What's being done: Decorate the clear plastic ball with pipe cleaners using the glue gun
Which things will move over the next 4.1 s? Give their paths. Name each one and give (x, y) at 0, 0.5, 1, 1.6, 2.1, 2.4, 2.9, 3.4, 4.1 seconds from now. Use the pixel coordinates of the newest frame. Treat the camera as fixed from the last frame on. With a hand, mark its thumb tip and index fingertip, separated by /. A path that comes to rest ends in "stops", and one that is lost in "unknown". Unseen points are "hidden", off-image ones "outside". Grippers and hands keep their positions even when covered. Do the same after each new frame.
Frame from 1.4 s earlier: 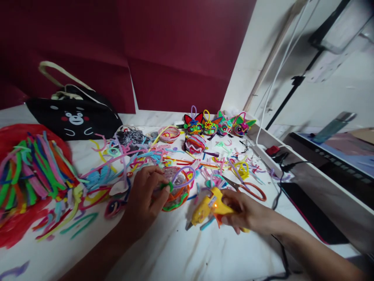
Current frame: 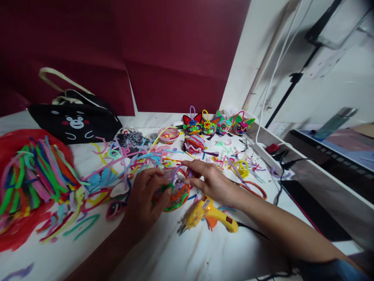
clear plastic ball decorated with pipe cleaners: (175, 192) (175, 191) (174, 191) (172, 191) (171, 191) (167, 190) (168, 190) (171, 190) (172, 188)
left hand: (166, 187)/(168, 185) (167, 188)/(170, 185) (167, 187)/(170, 185) (167, 187)/(169, 185) (164, 188)/(170, 184) (163, 186)/(163, 173) (158, 195)/(168, 188) (160, 203)/(171, 191) (163, 205)/(172, 193)
right hand: (185, 181)/(178, 164) (182, 182)/(175, 165) (183, 184)/(177, 165) (181, 194)/(172, 189) (183, 193)/(174, 187) (182, 193)/(174, 187) (182, 193)/(172, 186) (183, 192)/(171, 185) (216, 218)/(209, 213)

